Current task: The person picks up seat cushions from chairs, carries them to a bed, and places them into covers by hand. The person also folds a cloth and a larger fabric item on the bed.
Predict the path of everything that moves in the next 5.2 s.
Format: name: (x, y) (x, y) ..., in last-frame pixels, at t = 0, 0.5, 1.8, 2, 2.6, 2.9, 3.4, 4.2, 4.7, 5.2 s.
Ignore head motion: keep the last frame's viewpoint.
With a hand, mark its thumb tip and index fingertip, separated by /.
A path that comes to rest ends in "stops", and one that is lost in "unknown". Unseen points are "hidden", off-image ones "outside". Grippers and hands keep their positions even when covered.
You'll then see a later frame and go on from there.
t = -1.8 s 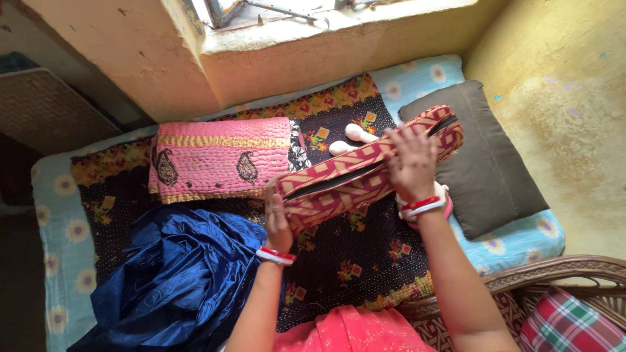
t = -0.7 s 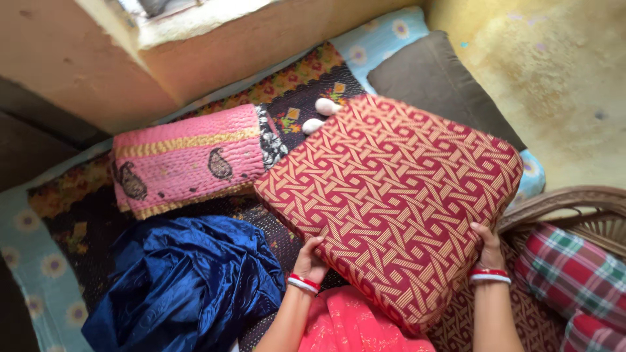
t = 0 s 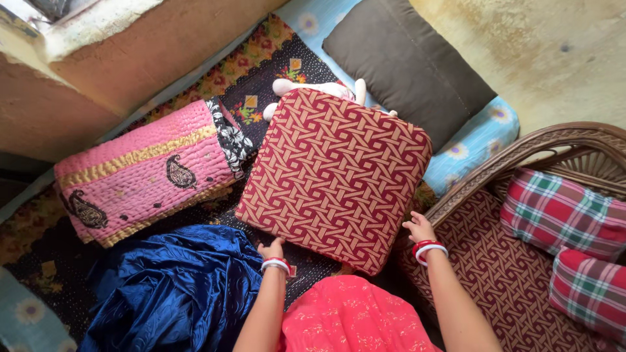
maroon patterned seat cushion: (335, 178) (330, 175) (317, 150) (312, 161) (330, 189) (328, 201) (334, 200) (357, 236) (347, 232) (336, 219)
left hand: (284, 229)/(253, 236) (254, 220)/(245, 233) (266, 152)/(274, 161) (267, 167)/(273, 189) (337, 165)/(307, 155) (369, 190)/(347, 164) (367, 178)/(357, 184) (353, 228)/(348, 212) (319, 185)/(306, 181) (303, 144)/(306, 144)
right hand: (401, 219)/(410, 205) (358, 176)/(361, 158) (308, 89)/(311, 75) (346, 111)/(352, 92) (399, 143)/(396, 113) (403, 156)/(399, 146) (401, 147)/(403, 146) (367, 229)/(360, 212) (333, 181)/(335, 173) (330, 142)/(335, 149)

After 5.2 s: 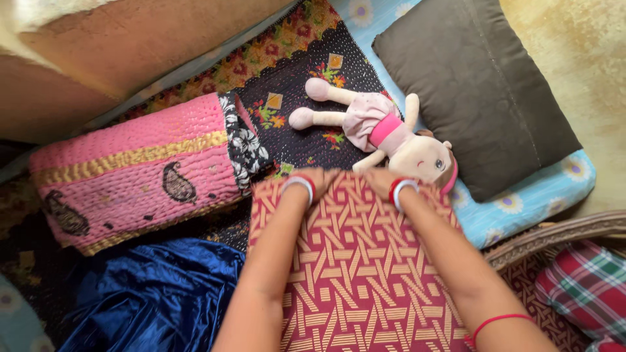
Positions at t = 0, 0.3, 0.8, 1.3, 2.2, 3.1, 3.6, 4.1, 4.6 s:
maroon patterned seat cushion: (357, 269) (368, 250) (380, 279) (364, 270) (346, 272) outside outside outside outside
left hand: (333, 176)/(337, 172) (340, 93)/(317, 114) (366, 265)/(342, 242) (370, 266)/(366, 230) (378, 304)/(367, 224) outside outside outside outside
right hand: (365, 172)/(368, 178) (397, 84)/(404, 104) (433, 265)/(434, 262) (437, 260)/(432, 234) (504, 247)/(500, 218) outside outside outside outside

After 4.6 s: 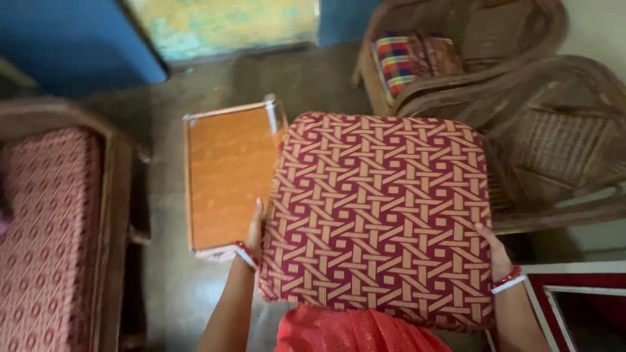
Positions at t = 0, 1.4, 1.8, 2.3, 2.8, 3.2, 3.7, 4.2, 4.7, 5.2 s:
maroon patterned seat cushion: (379, 217) outside outside outside outside outside outside outside outside outside
left hand: (260, 199)/(289, 206) outside/(611, 249) outside (573, 307)/(617, 326) (592, 327)/outside (558, 321)/(607, 330) (561, 326)/(601, 313) (563, 323)/(593, 314) (618, 284)/(615, 283) outside
right hand: (479, 226)/(465, 221) outside outside outside outside outside (599, 351)/outside outside outside outside

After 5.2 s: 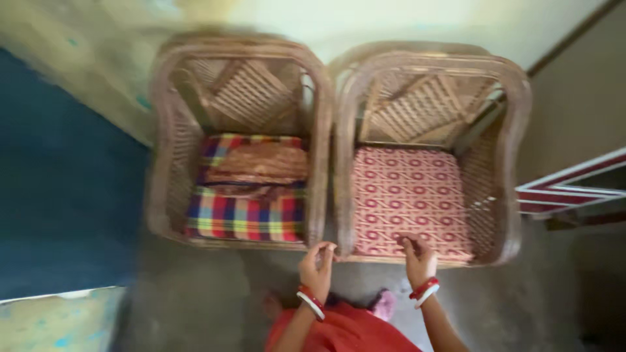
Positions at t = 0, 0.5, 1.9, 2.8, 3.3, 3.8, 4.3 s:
multicolour plaid seat cushion: (249, 189) (249, 189) (310, 202) (316, 218) (397, 311) outside outside
maroon patterned empty cushion cover: (256, 169) (256, 169) (321, 182) (295, 192) (338, 239) outside outside
left hand: (331, 245)/(333, 244) (299, 209)/(303, 209) (349, 224)/(343, 199) (307, 218)/(297, 197) (316, 322)/(331, 279) outside outside
right hand: (406, 238)/(402, 233) (382, 204)/(377, 200) (370, 238)/(387, 251) (333, 255)/(358, 241) outside outside outside

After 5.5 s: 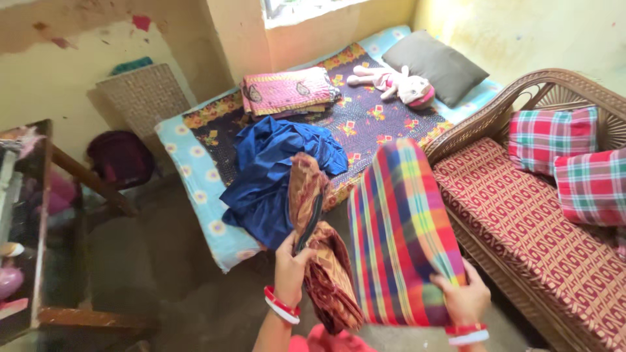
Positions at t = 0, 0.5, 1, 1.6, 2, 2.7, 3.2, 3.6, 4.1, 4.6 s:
multicolour plaid seat cushion: (406, 237) (352, 124) (337, 122) stops
maroon patterned empty cushion cover: (318, 240) (320, 153) (351, 111) (363, 103) (390, 96) (400, 103) (401, 99) (410, 117) (417, 117) (400, 116)
left hand: (313, 251)/(313, 233) (317, 150)/(318, 141) (337, 73)/(345, 75) (348, 45)/(353, 50) (380, 74)/(376, 72) (376, 58)/(386, 57) (375, 57)/(370, 50) (410, 112)/(408, 103) (407, 95)/(407, 96) (390, 70)/(390, 75)
right hand: (434, 277)/(455, 260) (407, 145)/(409, 144) (386, 127)/(383, 115) (393, 104)/(389, 101) (412, 76)/(406, 74) (438, 99)/(454, 84) (438, 88)/(428, 89) (425, 79)/(414, 80) (452, 92)/(456, 97) (428, 90)/(421, 93)

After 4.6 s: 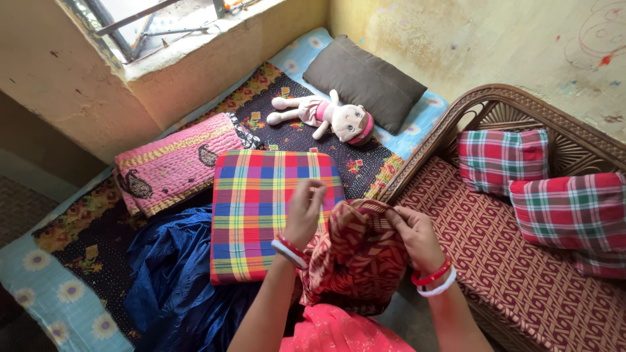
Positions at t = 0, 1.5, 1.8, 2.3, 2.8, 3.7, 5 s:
maroon patterned empty cushion cover: (354, 256) (422, 227) (357, 247) (356, 242) (380, 233) (350, 252) (321, 237)
left hand: (329, 189)/(330, 190) (328, 214)/(338, 203) (340, 196)/(353, 198) (313, 182)/(307, 179) (320, 211)/(333, 210) (323, 222)/(321, 204) (338, 198)/(336, 182)
right hand: (386, 214)/(377, 213) (546, 174)/(541, 177) (375, 239)/(394, 185) (392, 213)/(379, 203) (423, 200)/(438, 185) (371, 222)/(362, 220) (344, 203)/(346, 173)

